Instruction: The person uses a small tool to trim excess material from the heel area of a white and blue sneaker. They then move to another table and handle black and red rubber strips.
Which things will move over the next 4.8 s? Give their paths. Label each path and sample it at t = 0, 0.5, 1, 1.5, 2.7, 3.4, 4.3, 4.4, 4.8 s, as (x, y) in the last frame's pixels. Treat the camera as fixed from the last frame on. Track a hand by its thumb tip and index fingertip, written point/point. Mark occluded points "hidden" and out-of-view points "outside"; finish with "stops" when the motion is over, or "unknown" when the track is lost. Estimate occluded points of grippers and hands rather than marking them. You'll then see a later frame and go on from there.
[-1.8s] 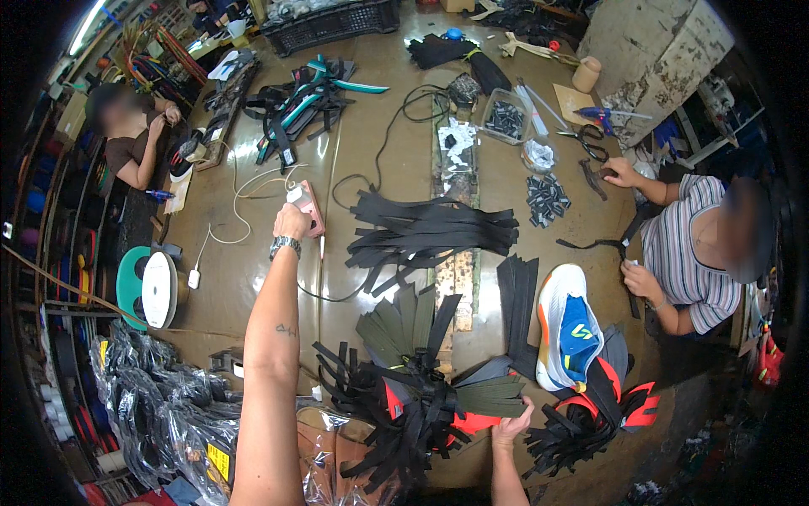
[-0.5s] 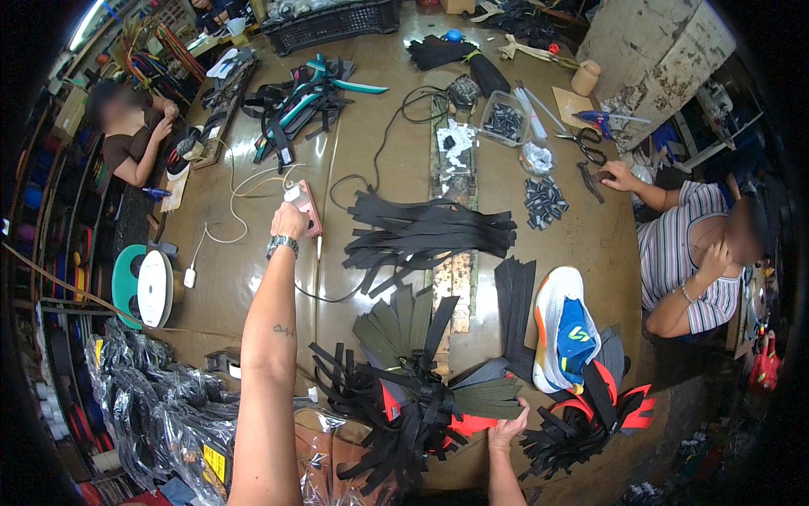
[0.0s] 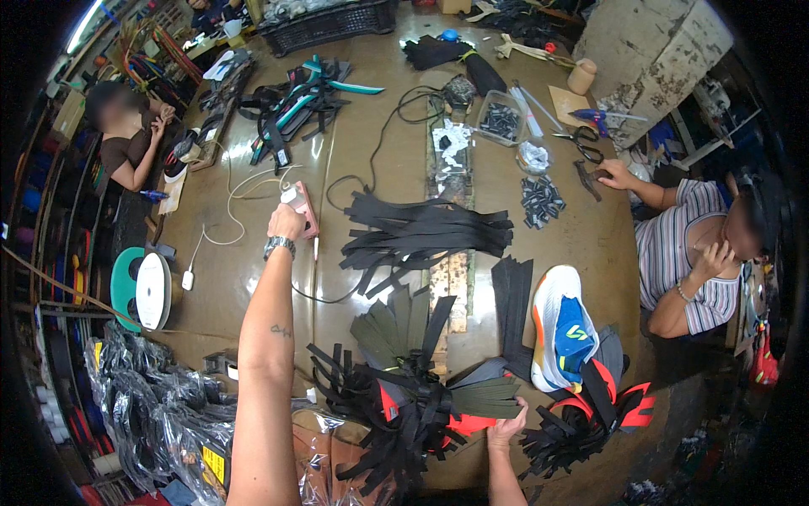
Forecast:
bunch of black webbing strips: (425, 234) (425, 234) (425, 234) (425, 234) (425, 234) (419, 261) stops
short dark webbing piece: hidden hidden hidden (494, 423) (459, 188) (434, 255) (458, 184) stops
left hand: (299, 216)/(292, 215) (297, 218)/(292, 216) (342, 259)/(326, 262) (329, 300)/(322, 300) (327, 304)/(322, 308) stops
right hand: (505, 403)/(515, 398) (506, 404)/(514, 398) (507, 405)/(513, 395) (503, 429)/(503, 422) (457, 197)/(463, 199) (440, 263)/(448, 261) (453, 189)/(459, 194) stops

